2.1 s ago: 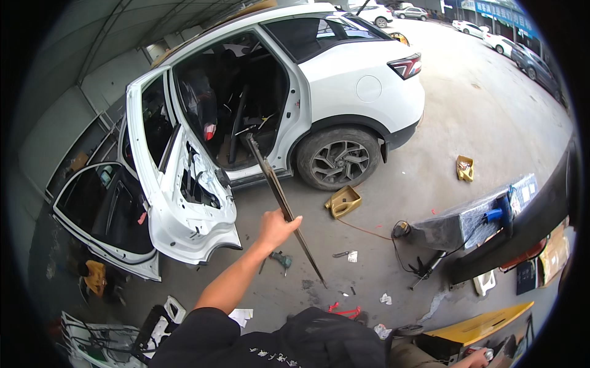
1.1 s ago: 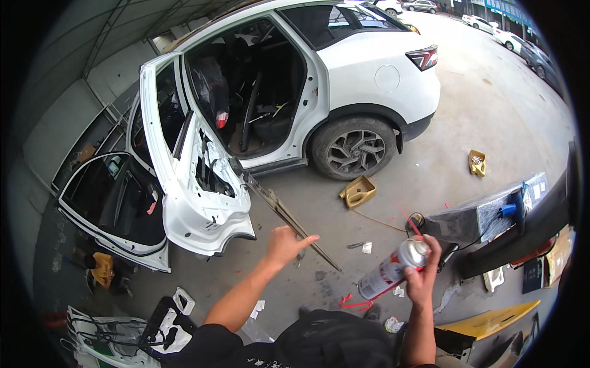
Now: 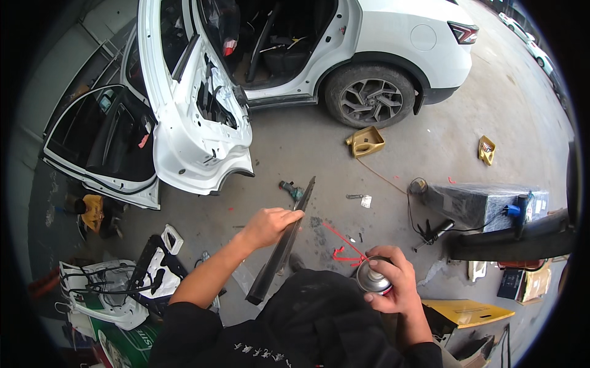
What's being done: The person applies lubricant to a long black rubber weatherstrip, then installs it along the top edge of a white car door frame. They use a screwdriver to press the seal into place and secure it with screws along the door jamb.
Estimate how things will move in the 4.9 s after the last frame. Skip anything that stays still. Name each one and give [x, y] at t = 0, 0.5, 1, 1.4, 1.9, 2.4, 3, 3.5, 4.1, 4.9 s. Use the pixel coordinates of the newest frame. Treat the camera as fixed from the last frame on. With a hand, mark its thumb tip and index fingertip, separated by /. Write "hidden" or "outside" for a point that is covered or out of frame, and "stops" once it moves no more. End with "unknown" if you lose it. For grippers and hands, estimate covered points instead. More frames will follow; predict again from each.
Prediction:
long black weatherstrip: [286, 239] [279, 245] [325, 227] [342, 225] [344, 231] [337, 220] [332, 227] [335, 221] [369, 214] [357, 184]
spray can with red straw: [375, 277] [370, 256] [386, 259] [414, 281] [408, 283] [392, 273] [342, 265] [340, 271] [365, 294] [460, 315]
green-handled screwdriver: [240, 226] [237, 227] [268, 226] [289, 237] [291, 246] hidden hidden [309, 249] [355, 236] [344, 219]
left hand: [301, 230]/[301, 216] [293, 236]/[295, 226] [319, 227]/[325, 219] [333, 226]/[335, 219] [332, 231]/[333, 225] [330, 225]/[326, 222] [342, 234]/[335, 229] [337, 203]/[336, 226] [383, 195]/[373, 207] [356, 164]/[356, 175]
right hand: [364, 293]/[369, 264] [388, 229]/[389, 211] [421, 229]/[402, 207] [459, 243]/[427, 212] [457, 247]/[426, 219] [445, 240]/[414, 208] [377, 236]/[342, 197] [365, 260]/[328, 206] [387, 318]/[348, 255] [488, 314]/[505, 286]

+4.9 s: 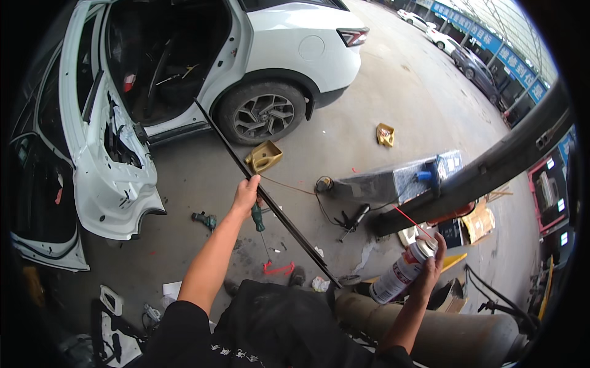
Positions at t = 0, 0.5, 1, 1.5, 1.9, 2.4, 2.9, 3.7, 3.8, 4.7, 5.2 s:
long black weatherstrip: [263, 194] [211, 210] [199, 231] [192, 235] [199, 236] [204, 236] [196, 238] [164, 243] [187, 242] [207, 262] [128, 280]
spray can with red straw: [404, 270] [350, 260] [312, 263] [300, 271] [301, 271] [297, 271] [321, 255] [437, 291] [434, 296] hidden hidden
green-handled screwdriver: [260, 228] [230, 231] [217, 250] [213, 255] [214, 257] [214, 259] [206, 261] [176, 261] [186, 261] [216, 288] [163, 298]
left hand: [257, 175]/[260, 186] [220, 173]/[230, 180] [215, 193]/[221, 202] [209, 200]/[217, 208] [214, 203]/[219, 212] [217, 206]/[219, 216] [213, 209]/[218, 220] [200, 225]/[197, 236] [208, 225]/[206, 235] [201, 260]/[202, 267] [131, 271]/[141, 277]
right hand: [431, 258]/[436, 233] [341, 270]/[353, 231] [298, 278]/[302, 237] [291, 285]/[289, 244] [294, 287]/[291, 248] [291, 295]/[288, 257] [311, 267]/[325, 232] [437, 273]/[445, 283] [433, 292]/[442, 301] [326, 232]/[328, 228] [167, 298]/[150, 279]

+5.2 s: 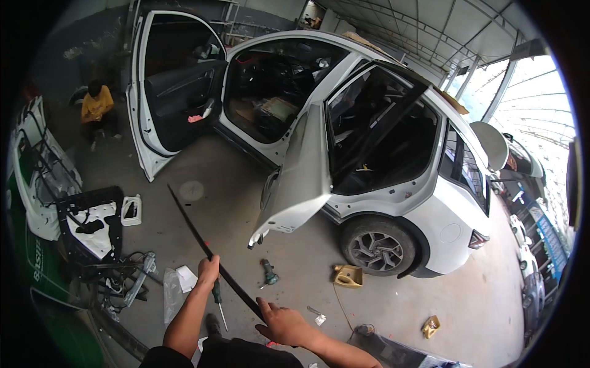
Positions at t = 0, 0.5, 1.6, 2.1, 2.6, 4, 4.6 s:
long black weatherstrip: [219, 267] [272, 147] [323, 117] [319, 77] [319, 43] [334, 125] [329, 109]
green-handled screwdriver: [218, 299] [236, 179] [293, 132] [304, 73] hidden [309, 117] [288, 106]
left hand: [217, 257]/[218, 268] [271, 134]/[265, 149] [328, 115]/[319, 119] [325, 45]/[332, 55] [333, 32]/[338, 32] [330, 122]/[332, 119] [320, 96]/[318, 107]
right hand: [263, 323]/[263, 299] [295, 250]/[305, 226] [311, 165]/[330, 160] [302, 136]/[312, 121] [311, 41]/[312, 23] [339, 162]/[346, 157] [338, 153]/[334, 162]

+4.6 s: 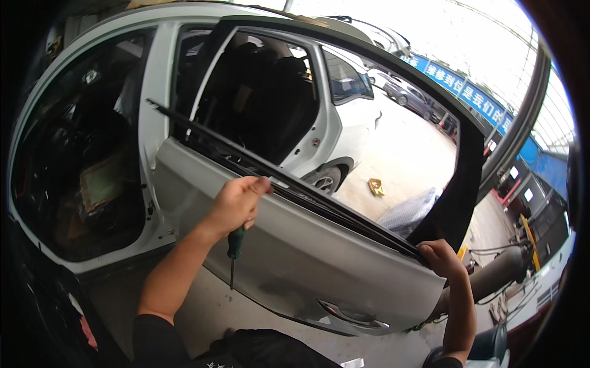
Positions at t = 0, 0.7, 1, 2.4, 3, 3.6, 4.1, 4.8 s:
long black weatherstrip: [295, 184] [344, 228] [309, 192] [283, 191] [299, 201] [329, 214] [321, 215] [321, 209]
green-handled screwdriver: [233, 252] [245, 259] [260, 249] [237, 236] hidden hidden hidden [261, 164]
left hand: [269, 179]/[270, 196] [258, 177]/[256, 200] [287, 178]/[287, 196] [258, 176]/[257, 189] [247, 170]/[241, 165] [276, 185]/[273, 177] [274, 193]/[269, 182] [272, 186]/[270, 177]
right hand: [421, 248]/[422, 255] [419, 263]/[420, 264] [423, 260]/[433, 252] [395, 248]/[398, 234] [391, 252]/[397, 237] [387, 249]/[396, 232] [380, 250]/[389, 236] [390, 248]/[396, 234]

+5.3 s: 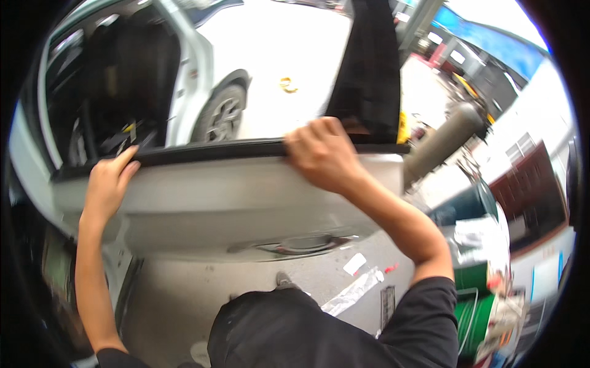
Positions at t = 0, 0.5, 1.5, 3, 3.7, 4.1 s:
long black weatherstrip: [230, 149] [248, 151] [241, 151] [39, 197] stops
green-handled screwdriver: [126, 142] [143, 138] [140, 145] [142, 332] [124, 313] [109, 327]
left hand: [140, 164]/[137, 150] [155, 164]/[151, 152] [152, 160]/[150, 148] [129, 278]/[133, 267] [109, 291]/[112, 287] [92, 292]/[97, 291]
right hand: [297, 155]/[296, 137] [430, 112]/[413, 114] [421, 111]/[390, 113] [110, 107]/[106, 103] [63, 163]/[54, 159] [25, 157]/[36, 165]

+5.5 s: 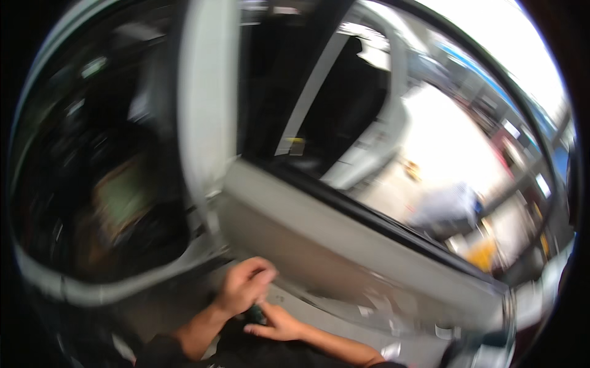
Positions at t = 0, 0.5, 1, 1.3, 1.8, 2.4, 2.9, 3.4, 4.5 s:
green-handled screwdriver: [257, 313] [266, 350] outside outside outside outside outside outside [350, 355]
white rear car door: [369, 239] [369, 239] [369, 239] [369, 239] [369, 239] [369, 239] [369, 239] [397, 230] [320, 140]
left hand: [266, 272]/[270, 274] outside unknown
right hand: [251, 323]/[252, 301] [269, 358]/[269, 355] outside outside outside outside outside [497, 320]/[508, 312] [458, 189]/[462, 182]

